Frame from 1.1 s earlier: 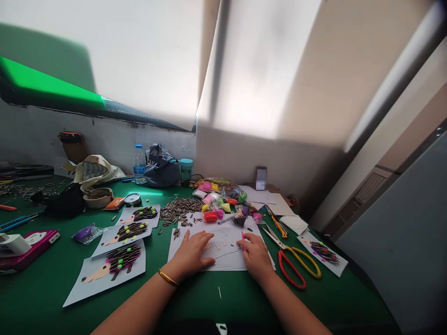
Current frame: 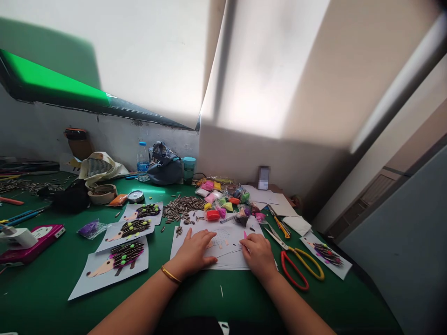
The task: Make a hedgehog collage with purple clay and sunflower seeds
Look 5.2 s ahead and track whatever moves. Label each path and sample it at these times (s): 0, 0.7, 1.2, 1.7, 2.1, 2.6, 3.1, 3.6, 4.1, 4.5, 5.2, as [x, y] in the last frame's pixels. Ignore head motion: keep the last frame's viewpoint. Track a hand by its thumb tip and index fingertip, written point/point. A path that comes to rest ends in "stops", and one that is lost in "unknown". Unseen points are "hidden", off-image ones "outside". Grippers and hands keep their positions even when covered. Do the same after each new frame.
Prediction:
right hand: [245, 243]/[240, 243] [245, 244]/[241, 243] [244, 243]/[242, 248] [241, 239]/[238, 243] [244, 242]/[243, 247] [243, 241]/[243, 244] [238, 241]/[236, 244] [235, 243]/[233, 245] [235, 243]/[234, 245] [234, 243]/[235, 246] [238, 246]/[232, 244]

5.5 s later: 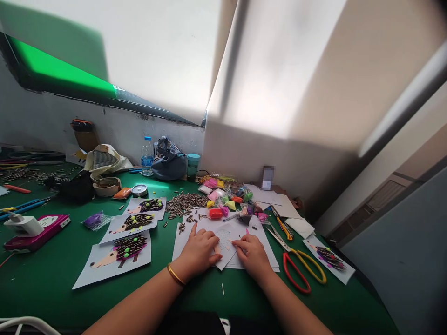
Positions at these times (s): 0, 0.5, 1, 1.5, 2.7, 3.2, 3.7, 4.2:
right hand: [238, 246]/[231, 242] [239, 245]/[232, 241] [241, 244]/[234, 239] [244, 243]/[237, 239] [245, 244]/[238, 240] [246, 242]/[239, 238] [250, 244]/[244, 242] [248, 247]/[240, 241]

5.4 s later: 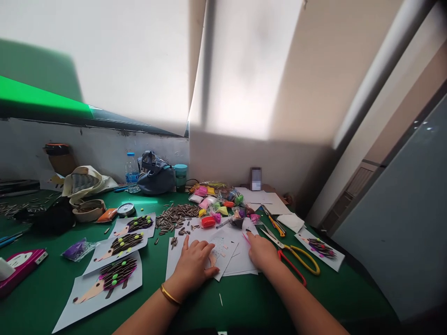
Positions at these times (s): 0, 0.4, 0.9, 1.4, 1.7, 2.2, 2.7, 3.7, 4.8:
small pink clay tool: [246, 237] [237, 238] [238, 241] [235, 244] [234, 243] [242, 237] [246, 240] [246, 240] hidden
right hand: [255, 248]/[248, 234] [243, 248]/[236, 242] [244, 245]/[239, 246] [241, 248]/[236, 251] [240, 249]/[235, 251] [246, 246]/[239, 244] [246, 252]/[235, 241] [243, 251]/[234, 247] [244, 252]/[233, 245]

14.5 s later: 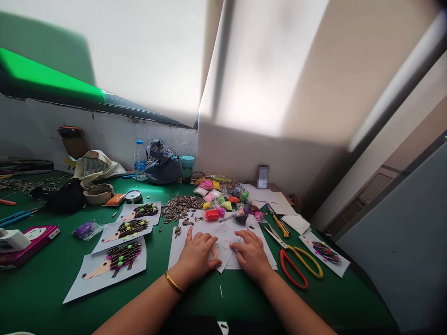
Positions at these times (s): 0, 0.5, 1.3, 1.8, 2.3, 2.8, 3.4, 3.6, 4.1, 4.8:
right hand: [242, 250]/[231, 248] [245, 248]/[235, 245] [245, 249]/[234, 244] [245, 248]/[234, 243] [238, 245]/[234, 248] [239, 245]/[235, 246] [238, 244]/[236, 247] [238, 243]/[236, 246] [237, 243]/[234, 247] [233, 241]/[232, 244]

